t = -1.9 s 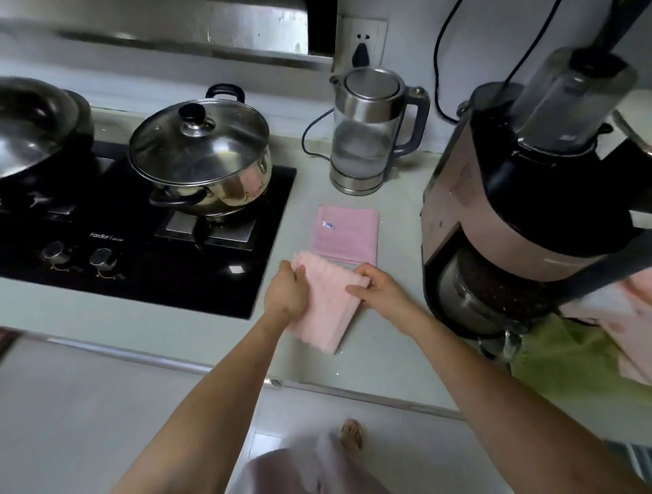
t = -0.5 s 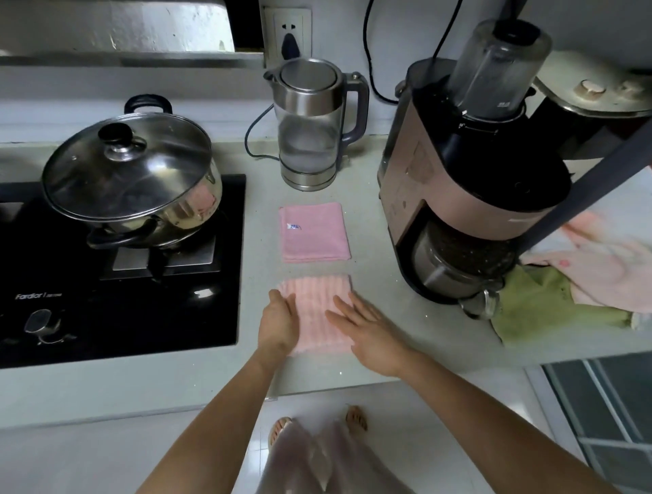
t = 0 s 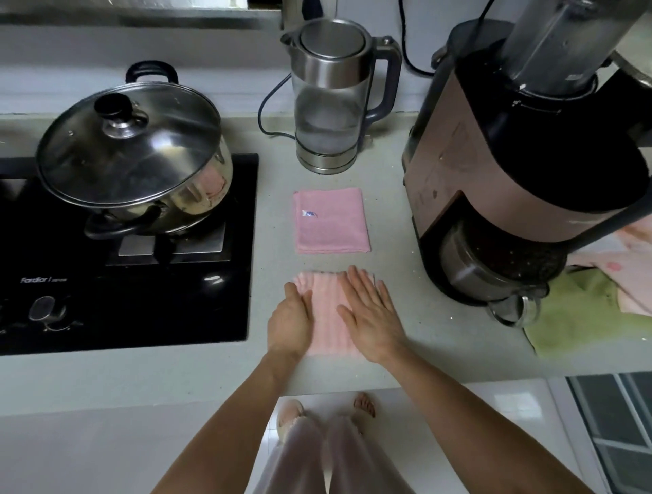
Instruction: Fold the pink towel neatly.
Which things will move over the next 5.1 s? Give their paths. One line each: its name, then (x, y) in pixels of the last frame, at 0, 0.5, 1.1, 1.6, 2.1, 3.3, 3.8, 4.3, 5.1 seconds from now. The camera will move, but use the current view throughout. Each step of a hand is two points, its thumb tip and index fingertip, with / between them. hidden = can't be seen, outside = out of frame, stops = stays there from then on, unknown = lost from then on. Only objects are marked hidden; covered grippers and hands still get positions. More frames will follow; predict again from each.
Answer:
ribbed pink towel: (328, 312) (334, 274) (342, 191) (332, 199) (326, 218) (335, 224) stops
pink and white patterned towel: (624, 260) (624, 260) (624, 260) (624, 260) (624, 260) (624, 260) (636, 263) outside outside
left hand: (303, 290)/(297, 297) (313, 255)/(330, 267) (303, 178)/(322, 192) (305, 191)/(304, 202) (320, 216)/(313, 192) (634, 343)/(635, 332) outside outside outside
right hand: (341, 303)/(346, 271) (348, 249)/(332, 265) (360, 183)/(350, 179) (355, 191)/(359, 190) (336, 215)/(340, 194) outside outside outside outside

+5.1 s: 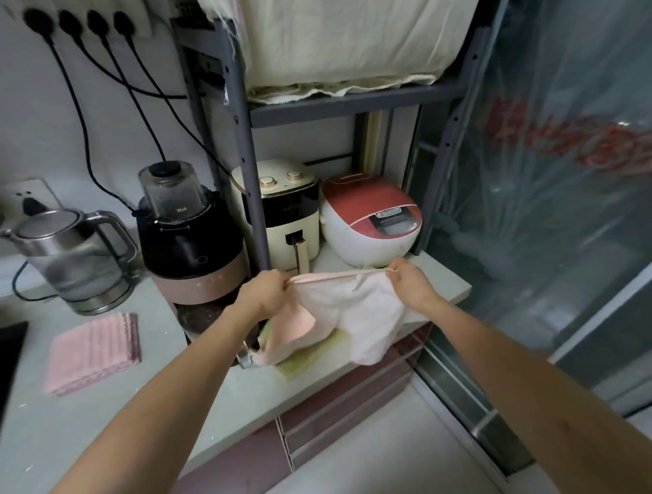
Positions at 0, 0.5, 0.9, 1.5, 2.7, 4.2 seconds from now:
pink and white patterned towel: (334, 311) (316, 340) (312, 321) (326, 348) (309, 361) (284, 324)
left hand: (288, 281)/(287, 293) (199, 333)/(204, 336) (273, 306)/(277, 322) (304, 301)/(310, 303) (286, 324)/(296, 318) (260, 267)/(265, 266)
right hand: (388, 270)/(391, 276) (350, 308)/(363, 313) (335, 293)/(329, 289) (316, 290)/(313, 288) (298, 321)/(289, 313) (315, 325)/(316, 305)

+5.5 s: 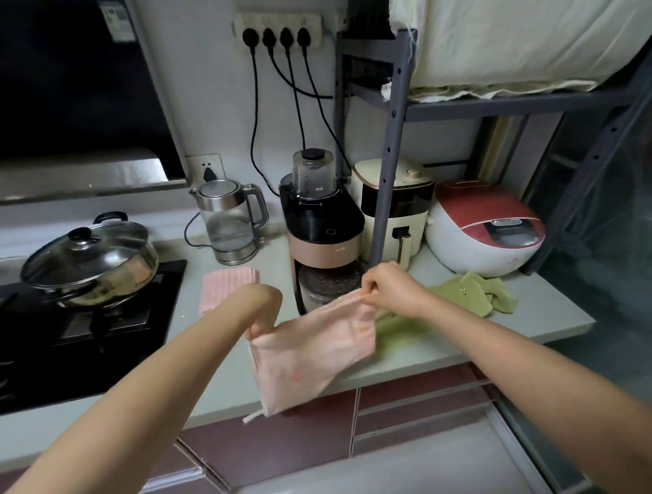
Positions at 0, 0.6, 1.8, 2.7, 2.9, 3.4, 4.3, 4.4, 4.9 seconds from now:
pink and white patterned towel: (311, 349) (267, 341) (231, 319) (220, 331) (230, 330) (225, 334) (224, 330) (216, 308) (224, 345)
left hand: (251, 329)/(249, 334) (206, 349)/(199, 344) (206, 303)/(214, 301) (186, 308)/(197, 306) (186, 309)/(196, 309) (181, 307)/(177, 320) (151, 310)/(157, 313) (147, 292)/(153, 293) (186, 378)/(180, 388)
right hand: (369, 300)/(369, 305) (322, 306)/(319, 312) (266, 291)/(262, 290) (250, 334)/(251, 331) (264, 336)/(264, 326) (270, 305)/(272, 306) (275, 280)/(275, 286) (272, 263)/(268, 270) (284, 343)/(281, 349)

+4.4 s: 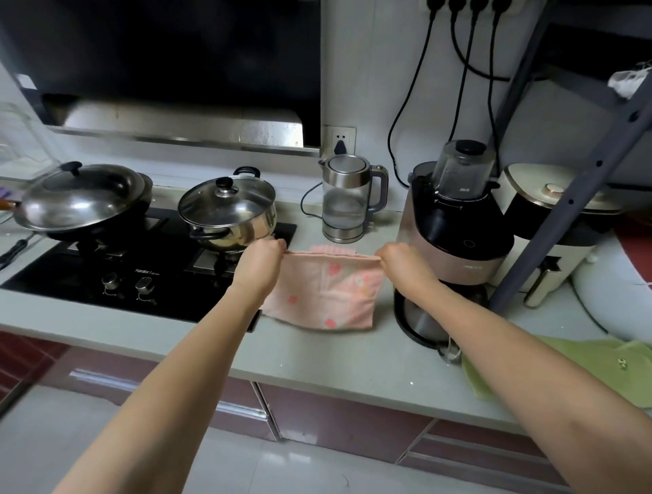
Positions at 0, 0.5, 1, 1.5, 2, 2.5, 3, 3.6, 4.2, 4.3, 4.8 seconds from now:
pink and white patterned towel: (326, 290) (322, 325) (322, 346) (329, 330) (324, 330) (318, 330) (319, 327) (330, 327) (332, 323) (313, 319) (308, 320)
left hand: (271, 256)/(275, 257) (283, 345)/(276, 352) (273, 375)/(274, 376) (284, 304)/(281, 315) (281, 305)/(276, 310) (279, 303)/(275, 307) (311, 326)/(318, 313) (326, 333)/(328, 306) (325, 303)/(322, 297) (290, 281)/(297, 294) (269, 283)/(288, 304)
right hand: (392, 261)/(387, 268) (379, 346)/(373, 349) (375, 382)/(388, 382) (373, 323)/(374, 324) (370, 316)/(377, 321) (368, 319)/(377, 323) (321, 326)/(329, 315) (359, 332)/(385, 331) (364, 303)/(365, 303) (344, 300)/(345, 296) (288, 320)/(295, 304)

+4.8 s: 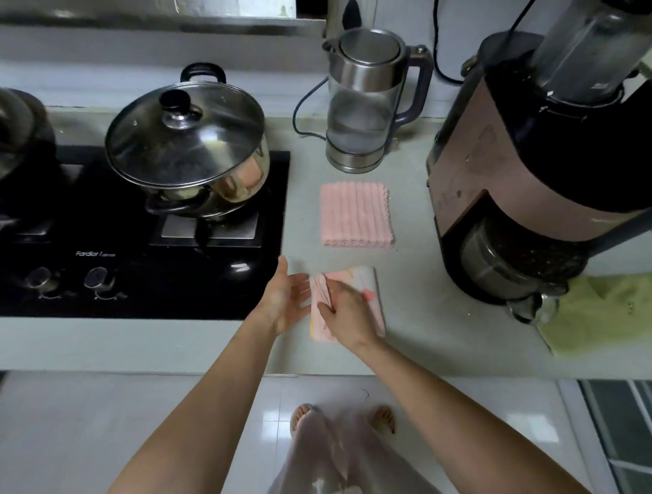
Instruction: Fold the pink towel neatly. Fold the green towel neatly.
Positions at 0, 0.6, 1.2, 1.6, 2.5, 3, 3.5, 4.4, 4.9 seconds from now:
pink and white patterned towel: (346, 297) (345, 302) (355, 276) (372, 255) (360, 274) (355, 208) stops
left hand: (285, 257)/(315, 278) (329, 276)/(324, 279) (346, 257)/(349, 244) (341, 218)/(344, 229) (331, 255)/(333, 272) (328, 192)/(328, 192) (353, 213)/(341, 190) (602, 353)/(613, 328) (567, 349)/(586, 320)
right hand: (321, 301)/(323, 276) (370, 285)/(369, 259) (387, 275)/(378, 259) (392, 225)/(406, 213) (388, 264)/(397, 273) (383, 216)/(383, 192) (361, 211)/(367, 193) outside outside

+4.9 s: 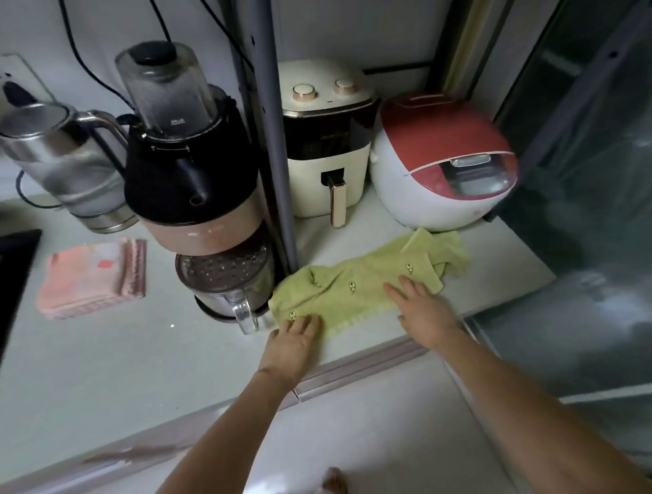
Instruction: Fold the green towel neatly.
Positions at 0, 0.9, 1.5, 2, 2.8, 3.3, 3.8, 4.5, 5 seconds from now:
green towel: (362, 280) (267, 374) (132, 454) (105, 429) outside outside outside outside outside
left hand: (302, 342)/(316, 309) (100, 395)/(86, 431) outside outside outside outside outside outside outside
right hand: (403, 312)/(388, 279) (207, 390)/(217, 382) outside (58, 461)/(81, 443) outside outside outside outside outside

